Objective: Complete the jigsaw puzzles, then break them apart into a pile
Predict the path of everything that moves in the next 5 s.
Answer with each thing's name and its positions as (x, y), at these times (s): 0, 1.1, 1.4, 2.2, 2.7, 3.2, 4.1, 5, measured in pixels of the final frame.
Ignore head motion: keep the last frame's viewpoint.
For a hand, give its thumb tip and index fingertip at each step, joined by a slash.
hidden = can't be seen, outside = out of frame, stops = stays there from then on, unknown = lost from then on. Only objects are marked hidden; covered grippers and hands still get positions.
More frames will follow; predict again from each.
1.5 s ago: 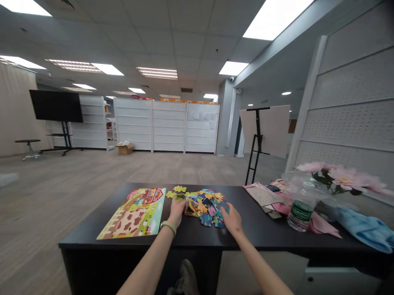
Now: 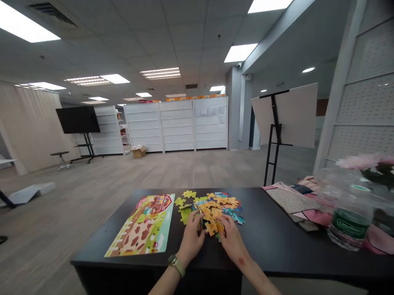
pile of colorful jigsaw pieces: (212, 212) (206, 217) (206, 218) (206, 219) (210, 221) (206, 222) (210, 222) (212, 223)
left hand: (201, 231)/(205, 213) (193, 196)/(188, 189) (197, 203)/(195, 191) (196, 208)/(194, 194) (184, 212)/(183, 200) (177, 207)/(176, 199) (204, 218)/(202, 206) (210, 235)/(204, 213)
right hand: (223, 232)/(215, 218) (218, 197)/(217, 193) (216, 198)/(213, 198) (218, 201)/(216, 198) (217, 193)/(222, 199) (205, 199)/(205, 201) (230, 211)/(229, 206) (225, 208)/(229, 201)

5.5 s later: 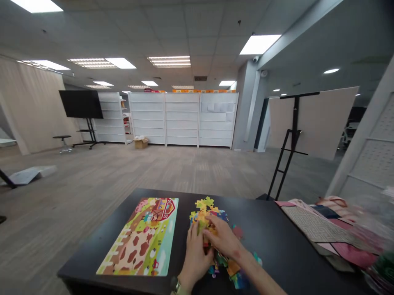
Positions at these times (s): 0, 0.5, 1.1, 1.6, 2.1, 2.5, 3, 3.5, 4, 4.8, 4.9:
pile of colorful jigsaw pieces: (212, 236) (211, 240) (216, 238) (220, 234) (226, 243) (218, 244) (215, 237) (218, 235) (222, 238) (219, 238) (218, 242)
left hand: (210, 251)/(205, 228) (199, 218)/(195, 211) (219, 225)/(213, 212) (221, 227)/(228, 213) (232, 262)/(229, 230) (221, 294)/(215, 240) (205, 258)/(210, 233) (208, 221)/(212, 212) (213, 217)/(211, 208) (225, 213)/(216, 203) (224, 216)/(217, 208)
right hand: (207, 232)/(203, 219) (212, 241)/(208, 226) (209, 239)/(217, 210) (216, 230)/(230, 211) (233, 266)/(228, 233) (225, 269)/(217, 233) (232, 253)/(217, 239) (229, 229)/(225, 230) (230, 225)/(224, 215) (229, 229)/(226, 217) (228, 229)/(225, 214)

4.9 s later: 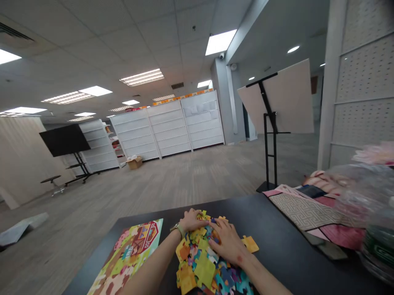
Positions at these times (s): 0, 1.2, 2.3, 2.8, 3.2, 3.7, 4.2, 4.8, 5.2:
pile of colorful jigsaw pieces: (204, 258) (201, 251) (208, 265) (202, 259) (198, 262) (194, 263) (195, 258) (198, 264) (196, 263)
left hand: (209, 225)/(203, 217) (202, 217)/(202, 207) outside/(202, 259) outside/(202, 265) outside/(203, 269) outside/(204, 273) outside/(204, 278) outside/(202, 278) outside/(213, 286)
right hand: (211, 241)/(207, 224) (210, 250)/(208, 231) (226, 245)/(227, 235) (216, 231)/(220, 223) (208, 244)/(216, 234) (196, 251)/(205, 235) (208, 224)/(210, 217) (236, 256)/(237, 246) (217, 247)/(221, 238)

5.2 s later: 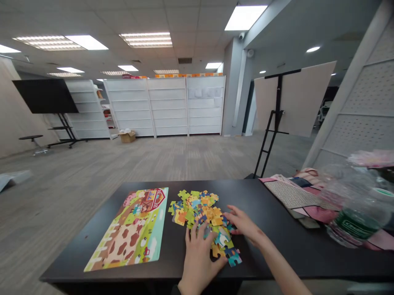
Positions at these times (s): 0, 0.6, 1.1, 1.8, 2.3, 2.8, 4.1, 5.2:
pile of colorful jigsaw pieces: (204, 220) (188, 218) (192, 220) (196, 220) (192, 215) (190, 215) (198, 214) (185, 228)
left hand: (229, 259)/(220, 236) (214, 242)/(211, 217) (212, 222)/(212, 198) (196, 235)/(194, 215) (211, 280)/(217, 267) (205, 261)/(213, 252) (169, 224)/(170, 212) (146, 280)/(152, 255)
right hand: (224, 211)/(225, 206) (212, 219)/(212, 208) (211, 199)/(212, 191) (217, 236)/(215, 217) (223, 274)/(209, 254) unknown

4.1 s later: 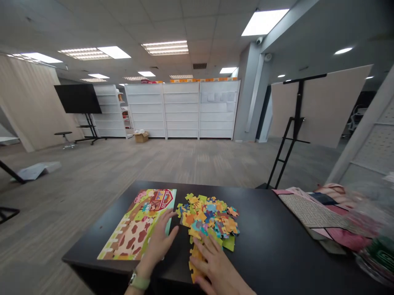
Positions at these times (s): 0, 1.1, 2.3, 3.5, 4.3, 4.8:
pile of colorful jigsaw pieces: (207, 221) (195, 233) stops
farm picture jigsaw puzzle: (141, 222) (143, 232) (145, 223) (166, 219) (186, 219) (196, 225)
left hand: (176, 227)/(177, 215) (150, 280)/(157, 256) (143, 233)/(146, 223) (152, 237)/(152, 229) (188, 237)/(167, 228) (224, 248)/(207, 225)
right hand: (201, 277)/(190, 257) (176, 288)/(165, 286) (167, 214)/(168, 213) (181, 201)/(183, 198) (204, 199)/(201, 193) (225, 197)/(226, 197)

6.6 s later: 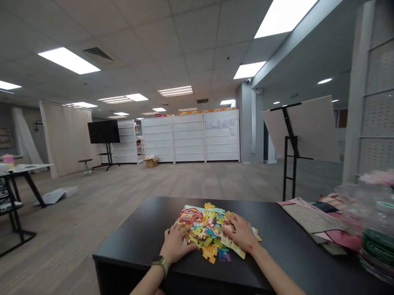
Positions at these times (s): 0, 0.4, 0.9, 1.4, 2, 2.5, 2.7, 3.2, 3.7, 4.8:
pile of colorful jigsaw pieces: (211, 229) (214, 230) (212, 216) (206, 179) (202, 208) (200, 206) (202, 203) (209, 208) (207, 199) (212, 196)
left hand: (196, 248)/(191, 228) (196, 249)/(190, 226) (191, 231)/(191, 218) (190, 234)/(194, 209) (193, 225)/(194, 204) (193, 209)/(192, 200) (197, 203)/(195, 194) (224, 215)/(225, 211) (203, 256)/(202, 223) (207, 246)/(208, 224)
right hand: (225, 228)/(226, 217) (229, 223)/(228, 214) (221, 212)/(222, 206) (229, 206)/(225, 208) (234, 210)/(232, 212) (234, 209)/(233, 210) (232, 209)/(231, 211) (234, 208)/(232, 210) (214, 235)/(210, 214) (230, 218)/(221, 211)

